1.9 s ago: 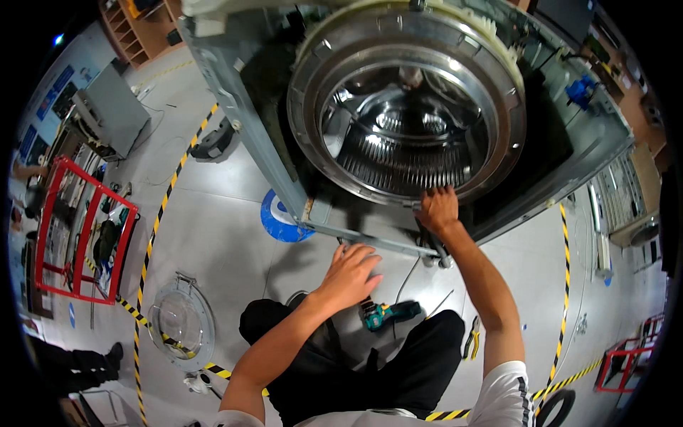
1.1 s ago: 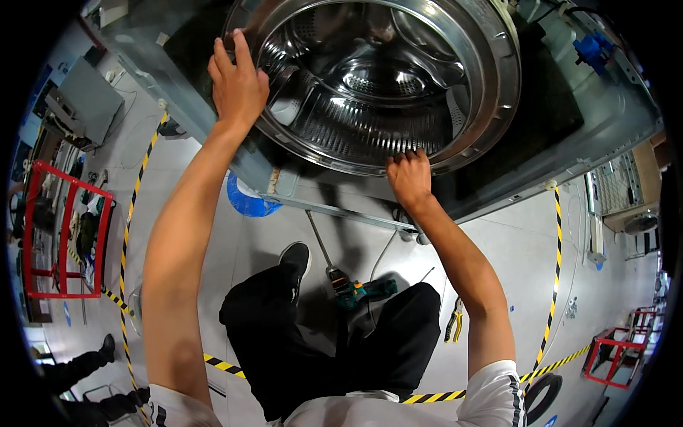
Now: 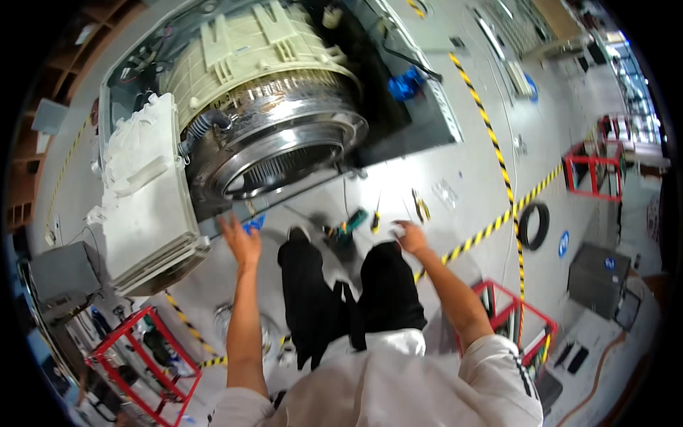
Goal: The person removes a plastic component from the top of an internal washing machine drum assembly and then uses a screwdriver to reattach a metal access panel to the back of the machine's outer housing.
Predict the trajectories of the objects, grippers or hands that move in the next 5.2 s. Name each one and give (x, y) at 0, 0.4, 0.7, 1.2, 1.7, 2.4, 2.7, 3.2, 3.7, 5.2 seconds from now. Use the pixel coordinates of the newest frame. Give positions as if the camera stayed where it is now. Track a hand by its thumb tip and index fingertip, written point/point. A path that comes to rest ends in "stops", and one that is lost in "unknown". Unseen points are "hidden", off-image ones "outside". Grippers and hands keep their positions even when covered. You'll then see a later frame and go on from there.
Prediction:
left hand: (252, 231)/(233, 217) (314, 265)/(307, 247) (359, 212)/(348, 194) (418, 61)/(396, 46) (407, 37)/(374, 25) (403, 40)/(367, 35) (407, 34)/(372, 30) outside outside outside
right hand: (392, 234)/(394, 224) (448, 327)/(446, 329) (469, 298)/(464, 301) (527, 194)/(522, 196) (515, 91)/(513, 96) (450, 5)/(451, 11) outside outside outside outside

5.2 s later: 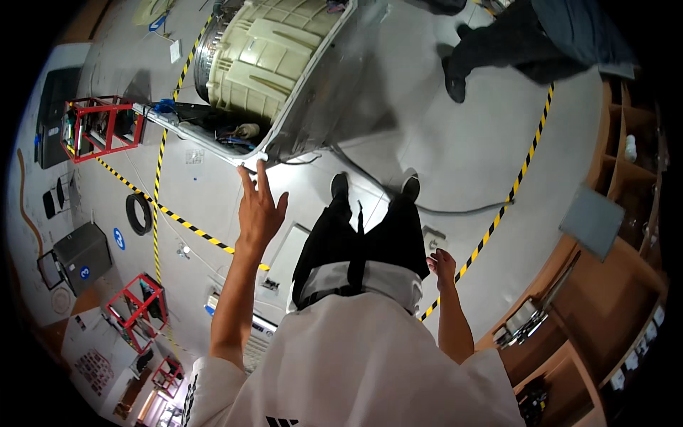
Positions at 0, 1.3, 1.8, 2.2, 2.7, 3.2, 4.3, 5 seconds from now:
right hand: (438, 250)/(435, 249) (360, 69)/(357, 63) (365, 69)/(362, 64) (368, 99)/(365, 97) (386, 171)/(384, 166) (276, 230)/(273, 223) (151, 101)/(154, 92) (141, 102)/(153, 92)

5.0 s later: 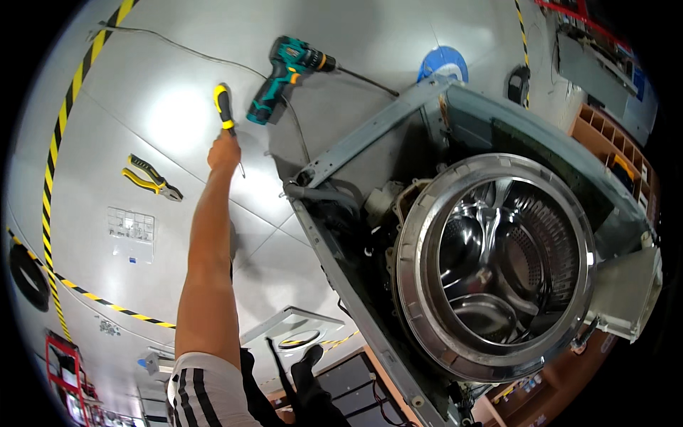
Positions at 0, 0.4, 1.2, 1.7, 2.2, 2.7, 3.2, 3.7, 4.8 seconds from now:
yellow and black screwdriver: (227, 124) (186, 257) outside (446, 410) (481, 383) (489, 350) (453, 302) (431, 260) (430, 242)
left hand: (235, 135)/(227, 133) (184, 264)/(185, 260) outside (443, 386)/(436, 383) (480, 359)/(474, 355) (473, 339)/(469, 333) (436, 290)/(431, 286) (425, 246)/(421, 239) (424, 227)/(422, 222)
right hand: outside outside outside (432, 406)/(425, 401) (470, 380)/(468, 373) (483, 346)/(476, 344) (445, 302)/(438, 295) (430, 259)/(422, 254) (431, 247)/(426, 240)

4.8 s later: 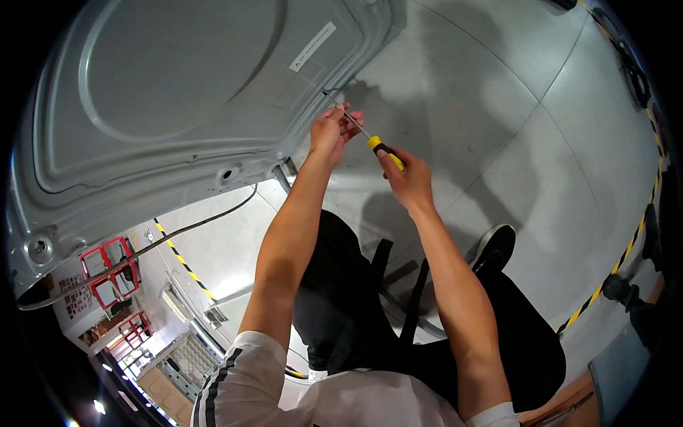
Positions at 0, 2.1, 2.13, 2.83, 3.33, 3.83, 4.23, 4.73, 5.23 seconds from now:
yellow and black screwdriver: (375, 143) (384, 133) (382, 135) (389, 134) (387, 133) (389, 136) stops
left hand: (339, 106)/(348, 106) (344, 101)/(352, 102) (345, 101)/(353, 102) (347, 102)/(353, 108) (349, 102)/(357, 103) (351, 100)/(360, 104) (350, 99)/(359, 102) (352, 99)/(358, 103) (345, 99)/(353, 99)
right hand: (380, 154)/(385, 154) (404, 146)/(396, 151) (401, 147)/(397, 150) (409, 151)/(415, 139) (421, 142)/(417, 137) (419, 146)/(411, 146) (408, 155)/(411, 141) (410, 154)/(417, 138) (415, 151)/(417, 139)

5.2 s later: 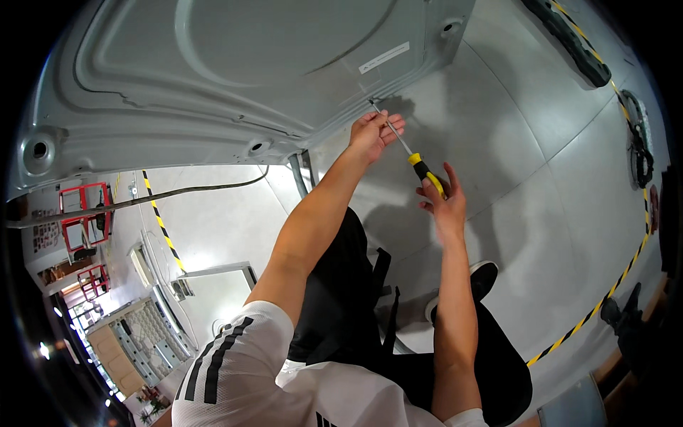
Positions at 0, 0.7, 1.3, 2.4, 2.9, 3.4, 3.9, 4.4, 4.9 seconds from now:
yellow and black screwdriver: (415, 159) (411, 162) (416, 163) (442, 177) (379, 168) (330, 216) (320, 211) stops
small metal screw: (371, 101) (372, 103) (372, 105) (369, 119) (309, 166) hidden hidden hidden hidden
left hand: (384, 111)/(389, 114) (376, 109)/(381, 111) (374, 110)/(380, 109) (367, 122)/(365, 119) (302, 148)/(314, 141) (275, 143)/(290, 143) (269, 134)/(283, 137) stops
right hand: (438, 177)/(440, 166) (434, 180)/(429, 179) (431, 184)/(433, 178) (467, 196)/(464, 190) (420, 191)/(414, 181) (358, 247)/(356, 222) (345, 243)/(341, 218) (349, 246)/(339, 221) (354, 243)/(337, 223)

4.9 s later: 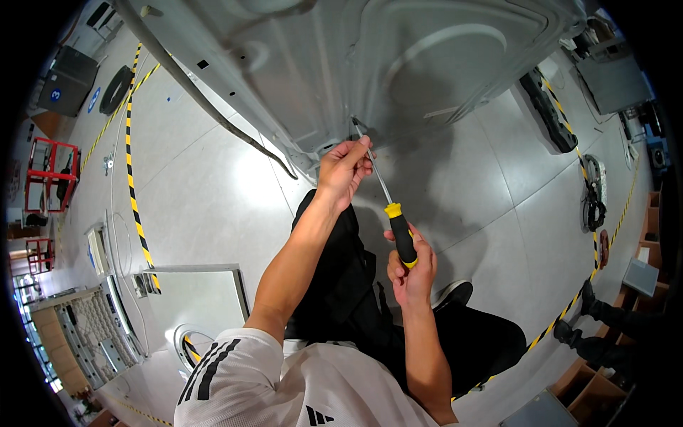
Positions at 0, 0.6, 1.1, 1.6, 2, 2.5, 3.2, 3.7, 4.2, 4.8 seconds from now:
yellow and black screwdriver: (394, 210) (392, 211) (389, 211) (393, 208) (397, 206) (398, 207) (399, 208) (400, 210) (405, 209) (410, 216)
left hand: (364, 138)/(368, 147) (364, 136)/(369, 146) (362, 137)/(367, 145) (361, 134)/(374, 139) (365, 136)/(374, 142) (371, 138)/(381, 142) (375, 150)/(384, 157) (380, 155)/(385, 163) (378, 147)/(385, 156) (352, 121)/(361, 123)
right hand: (421, 236)/(401, 221) (421, 235)/(400, 223) (413, 237)/(399, 222) (404, 244)/(407, 223) (407, 240)/(416, 221) (418, 251)/(412, 231) (417, 243)/(412, 226) (412, 244)/(425, 225) (416, 243)/(423, 226) (429, 243)/(420, 231)

